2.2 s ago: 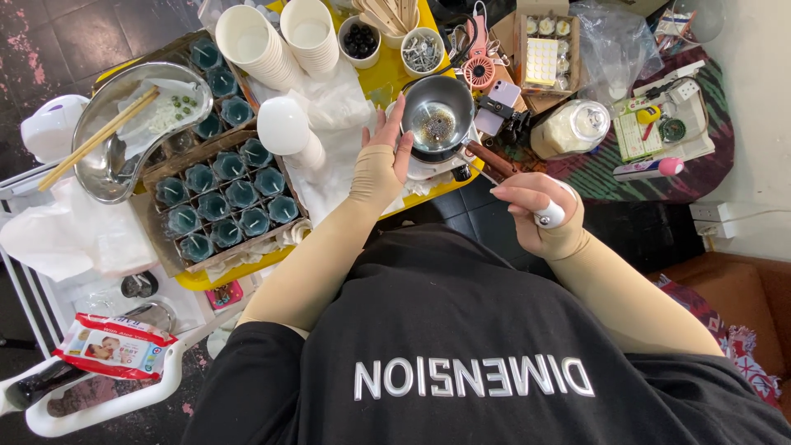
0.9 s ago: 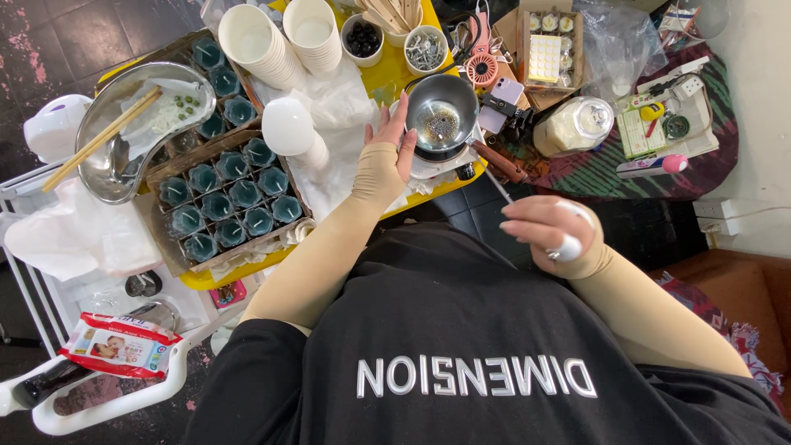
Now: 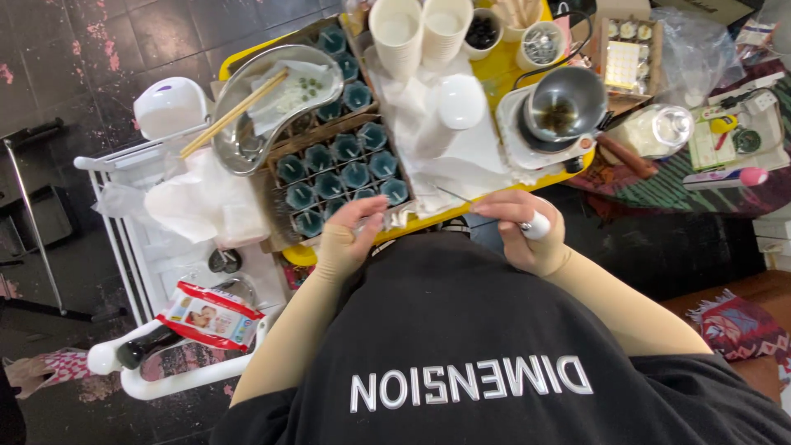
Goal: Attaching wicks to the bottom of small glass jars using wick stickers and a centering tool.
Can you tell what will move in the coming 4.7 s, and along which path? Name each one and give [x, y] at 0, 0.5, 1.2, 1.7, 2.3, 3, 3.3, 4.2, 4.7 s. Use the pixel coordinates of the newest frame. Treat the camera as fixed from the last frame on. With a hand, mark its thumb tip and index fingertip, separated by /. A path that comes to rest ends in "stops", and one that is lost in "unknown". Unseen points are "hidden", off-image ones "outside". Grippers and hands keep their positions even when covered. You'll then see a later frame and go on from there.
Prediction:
thin long metal spoon: [467, 201] [405, 191] [386, 200] [384, 198] [393, 190] [396, 194] [397, 194] [390, 202] [373, 202]
left hand: [379, 218]/[381, 201] [282, 208]/[264, 189] [296, 206]/[274, 181] stops
right hand: [498, 219]/[485, 215] [428, 200]/[420, 201] [410, 204]/[404, 206] [406, 203]/[401, 206] [421, 195]/[415, 194] [424, 194]/[418, 196] [426, 197]/[420, 197] [423, 201]/[417, 201] [394, 206]/[390, 209]

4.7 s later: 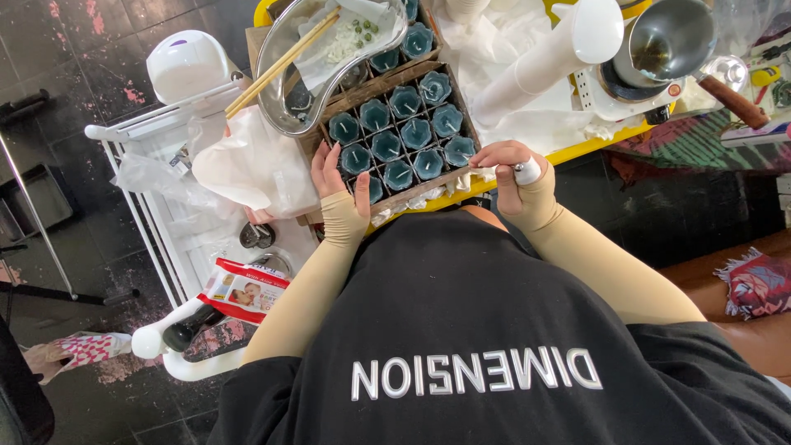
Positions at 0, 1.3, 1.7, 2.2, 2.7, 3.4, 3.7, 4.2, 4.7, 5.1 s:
thin long metal spoon: [468, 158] [466, 165] [466, 166] [477, 155] [517, 139] [755, 112] [686, 101] [666, 97] [647, 99] [754, 82]
small steel saucepan with wooden handle: [667, 42] [667, 42] [667, 42] [667, 42] [667, 42] [667, 42] [667, 42] [662, 13] [649, 10] [650, 3]
left hand: [363, 172]/[335, 146] [363, 172]/[333, 146] [363, 171]/[333, 145] [363, 169]/[333, 142] [369, 165]/[342, 138] [586, 131]/[602, 106] [627, 24]/outside outside outside outside
right hand: [496, 161]/[487, 165] [492, 165]/[487, 169] [489, 166]/[483, 170] [514, 152]/[500, 156] [594, 123]/[571, 122] [788, 158]/[735, 148] [660, 163]/[666, 149] [627, 166]/[637, 144] [623, 176]/[622, 148] [747, 155]/[738, 144]

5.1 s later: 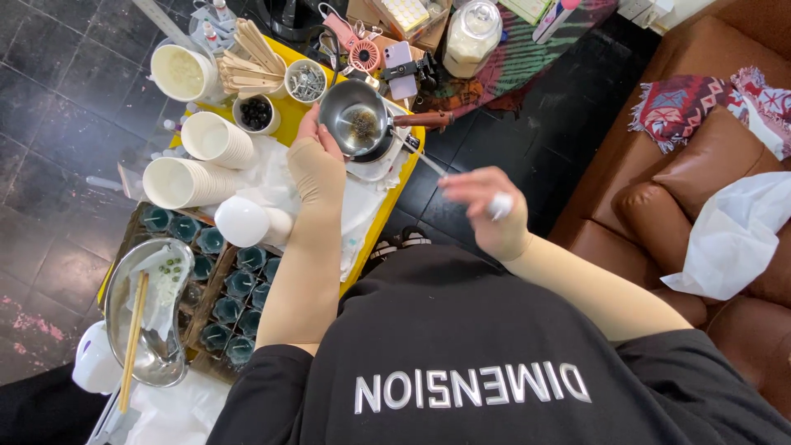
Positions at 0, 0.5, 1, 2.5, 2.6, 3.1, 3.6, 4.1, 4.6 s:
thin long metal spoon: [433, 164] [424, 148] [447, 143] [402, 196] [383, 217] [304, 304] [273, 316] [284, 301] [291, 298]
small steel saucepan with wooden handle: [353, 117] [355, 117] [354, 120] [344, 142] stops
left hand: [321, 126]/[317, 104] [329, 130]/[324, 109] [326, 131]/[323, 113] [297, 292]/[298, 283] [267, 313]/[267, 304] [238, 371]/[215, 369] [255, 372]/[222, 372] stops
right hand: [474, 214]/[463, 209] [487, 145]/[464, 144] [515, 145]/[497, 143] [451, 156]/[436, 166] [431, 172]/[417, 183] [329, 276]/[324, 276] [280, 290]/[281, 292] [294, 267]/[294, 270] [301, 262]/[302, 266]

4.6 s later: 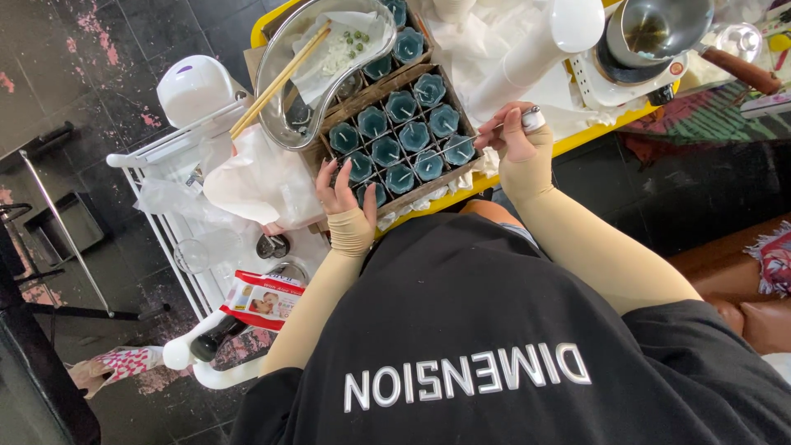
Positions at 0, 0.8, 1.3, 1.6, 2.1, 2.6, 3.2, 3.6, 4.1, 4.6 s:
thin long metal spoon: [467, 141] [468, 136] [470, 138] [468, 137] [466, 137] [470, 138] [460, 137] [460, 136] [454, 154] [421, 157]
right hand: [515, 110]/[502, 118] [514, 109]/[502, 115] [514, 111]/[502, 115] [510, 110]/[499, 115] [507, 108]/[496, 114] [513, 108]/[501, 115] [509, 110]/[497, 115] [503, 109]/[492, 114] [497, 129]/[481, 132] [448, 133]/[440, 137]

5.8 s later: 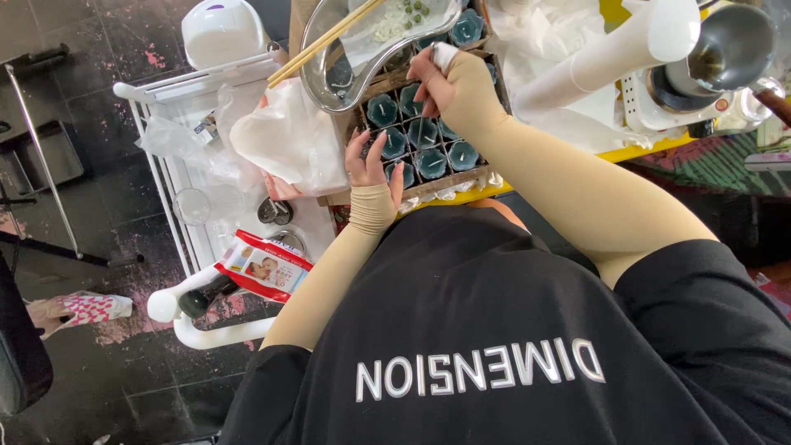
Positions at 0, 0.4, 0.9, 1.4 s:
thin long metal spoon: [423, 109] [439, 99] [494, 140] [492, 137]
right hand: [417, 59]/[414, 79] [443, 34]/[435, 58] [538, 116]/[518, 119] [541, 123]/[520, 123]

